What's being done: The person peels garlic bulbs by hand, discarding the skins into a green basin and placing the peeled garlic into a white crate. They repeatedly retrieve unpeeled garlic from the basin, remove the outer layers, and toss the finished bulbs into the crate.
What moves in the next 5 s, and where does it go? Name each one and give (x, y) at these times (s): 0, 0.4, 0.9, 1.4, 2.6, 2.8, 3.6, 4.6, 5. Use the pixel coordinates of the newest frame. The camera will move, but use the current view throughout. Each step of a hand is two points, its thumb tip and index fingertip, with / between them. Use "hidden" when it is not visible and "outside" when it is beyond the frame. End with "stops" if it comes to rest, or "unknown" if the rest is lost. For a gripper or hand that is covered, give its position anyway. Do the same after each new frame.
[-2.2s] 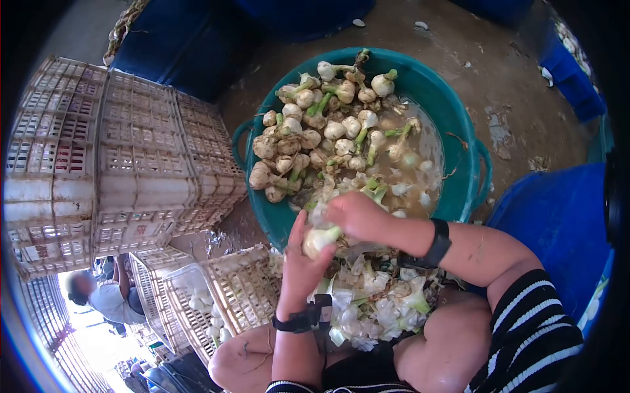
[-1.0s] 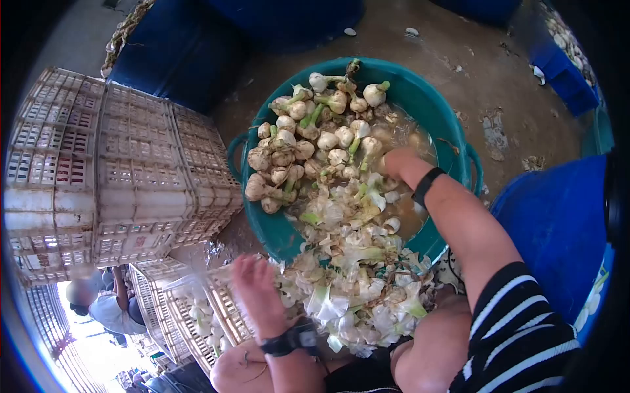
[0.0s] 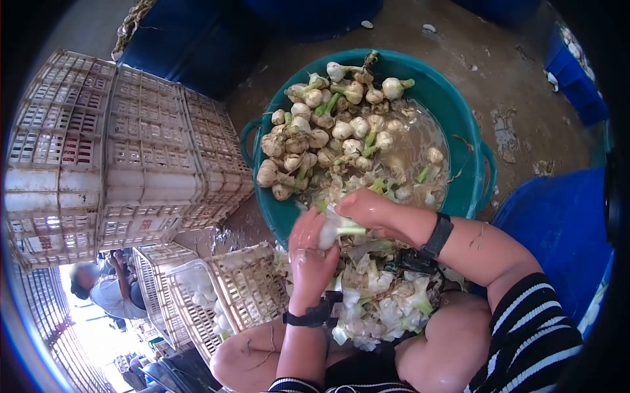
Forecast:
garlic bulb with green stem: (326, 233) (292, 231) (281, 232) (253, 266) (161, 366) (181, 358) hidden hidden hidden
garlic bulb with green stem: hidden hidden hidden hidden hidden hidden (378, 173) (313, 292) (253, 299)
left hand: (331, 238)/(320, 211) (284, 235)/(284, 225) (270, 237)/(275, 232) (265, 241)/(274, 234) (185, 323)/(185, 328) (200, 312)/(207, 316) (250, 259)/(267, 244) (295, 303)/(283, 289) (243, 279)/(257, 277)
right hand: (335, 204)/(337, 216) (329, 247)/(330, 244) (307, 228)/(319, 241) (292, 237)/(301, 259) (181, 366)/(161, 335) (204, 322)/(205, 311) (384, 182)/(377, 192) (310, 274)/(301, 273) (317, 331)/(308, 301)

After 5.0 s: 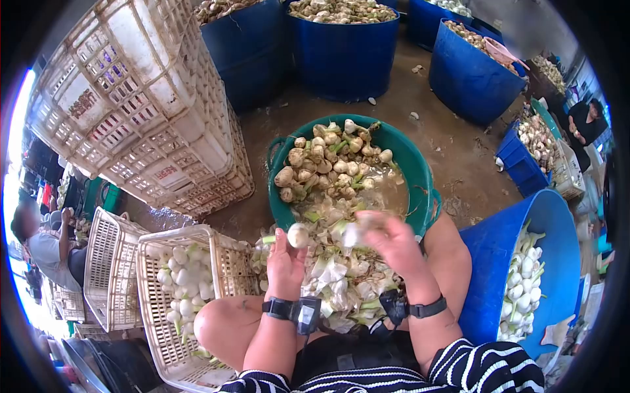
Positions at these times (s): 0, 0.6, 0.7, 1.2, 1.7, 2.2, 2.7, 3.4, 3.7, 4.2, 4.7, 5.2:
garlic bulb with green stem: (297, 235) (298, 240) (329, 233) (538, 245) hidden hidden hidden hidden hidden hidden hidden hidden
garlic bulb with green stem: hidden hidden hidden hidden (306, 241) (319, 248) (315, 236) (296, 242) (187, 265) hidden hidden hidden
garlic bulb with green stem: hidden hidden hidden hidden hidden hidden hidden hidden hidden (314, 220) (314, 242) (338, 251)
left hand: (279, 229)/(290, 230) (285, 229)/(294, 238) (299, 227)/(308, 231) (301, 224)/(304, 224) (300, 225)/(304, 228) (318, 236)/(318, 226) (298, 233)/(306, 227) (266, 235)/(282, 233) (193, 278)/(199, 266) (295, 215)/(306, 219) (303, 230)/(314, 228) (328, 252)/(335, 238)
right hand: (371, 227)/(364, 212) (353, 224)/(356, 212) (355, 218)/(345, 219) (361, 181)/(363, 177) (319, 236)/(320, 235) (329, 245)/(328, 253) (350, 235)/(340, 231) (312, 245)/(313, 242) (342, 201)/(340, 201) (330, 213)/(330, 219) (323, 239)/(320, 249) (336, 236)/(331, 238)

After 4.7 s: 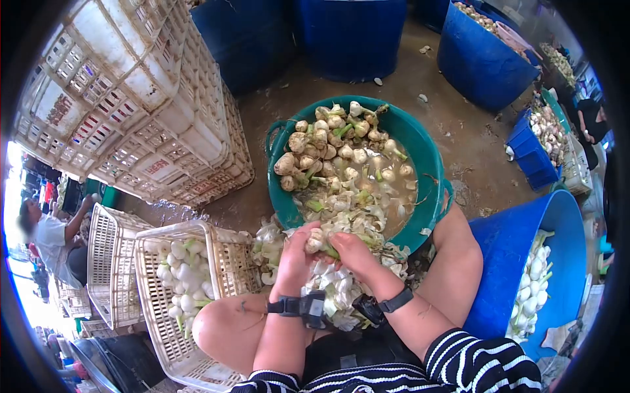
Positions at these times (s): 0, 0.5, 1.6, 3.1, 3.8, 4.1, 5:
garlic bulb with green stem: (317, 241) (342, 251) (324, 239) (573, 287) hidden hidden hidden
left hand: (305, 227)/(317, 224) (332, 252)/(340, 237) (324, 239)/(324, 230) (283, 229)/(300, 225) (297, 219)/(304, 219) (302, 231)/(309, 227) (295, 236)/(303, 229)
right hand: (326, 237)/(323, 248) (341, 234)/(335, 236) (334, 244)/(336, 237) (396, 162)/(383, 166) (316, 246)/(320, 248) (318, 257)/(324, 263) (349, 264)/(342, 265)

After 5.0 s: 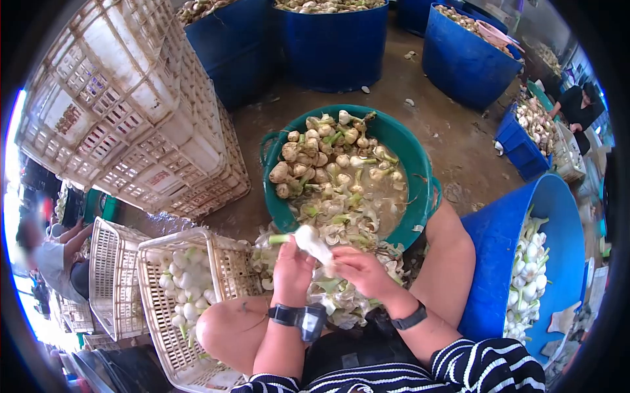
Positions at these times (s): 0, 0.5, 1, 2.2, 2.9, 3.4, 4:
garlic bulb with green stem: (306, 238) (310, 201) (306, 207) (302, 233) (307, 254) (272, 255) hidden
left hand: (291, 235)/(298, 229) (259, 237)/(264, 236) (277, 224)/(276, 222) (295, 235)/(294, 226) (280, 238)/(307, 235) (246, 240)/(262, 232) (275, 225)/(284, 222)
right hand: (342, 256)/(335, 258) (342, 235)/(342, 226) (300, 196)/(310, 196) (322, 245)/(322, 247) (362, 221)/(360, 224) (330, 232)/(323, 229) (361, 185)/(362, 185)

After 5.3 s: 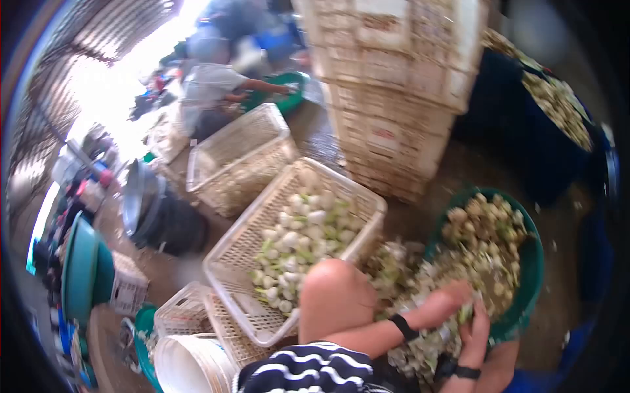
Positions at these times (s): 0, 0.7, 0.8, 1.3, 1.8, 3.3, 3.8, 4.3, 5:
garlic bulb with green stem: (467, 308) (442, 270) (443, 270) (436, 262) (371, 207) hidden hidden hidden hidden
garlic bulb with green stem: hidden hidden hidden hidden hidden (467, 283) (441, 265) (393, 247) hidden
left hand: (456, 304)/(471, 295) (435, 260)/(445, 263) (436, 259)/(445, 262) (427, 245)/(437, 251) (377, 233)/(390, 235) (456, 277)/(462, 271) (433, 250)/(444, 255) (378, 238)/(396, 235) (464, 260)/(460, 264)
right hand: (477, 298)/(472, 291) (491, 307)/(493, 301) (467, 300)/(471, 298) (464, 299)/(468, 295) (500, 277)/(500, 277) (478, 295)/(472, 292) (471, 300)/(475, 302) (473, 296)/(472, 310) (491, 271)/(502, 267)

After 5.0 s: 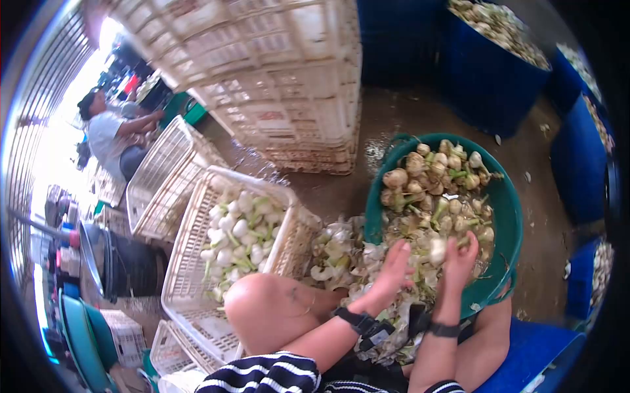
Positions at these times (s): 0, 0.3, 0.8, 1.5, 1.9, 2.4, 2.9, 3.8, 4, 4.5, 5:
garlic bulb with green stem: (438, 250) (401, 287) (413, 295) (390, 268) (401, 289) (404, 288) (388, 272) hidden hidden hidden hidden
garlic bulb with green stem: hidden hidden hidden hidden hidden hidden hidden hidden hidden (391, 279) (413, 302)
left hand: (405, 244)/(404, 243) (399, 269)/(395, 267) (412, 301)/(409, 274) (381, 256)/(383, 258) (399, 271)/(394, 272) (398, 268)/(392, 273) (374, 253)/(387, 265) (277, 240)/(300, 238) (365, 238)/(374, 245) (389, 257)/(391, 269) (414, 283)/(412, 290)
right hand: (450, 242)/(464, 234) (392, 297)/(399, 296) (417, 299)/(412, 300) (418, 307)/(422, 304) (408, 297)/(413, 289) (414, 299)/(418, 295) (406, 294)/(413, 284) (469, 251)/(470, 251) (470, 247)/(472, 246) (394, 287)/(395, 281) (412, 299)/(410, 305)

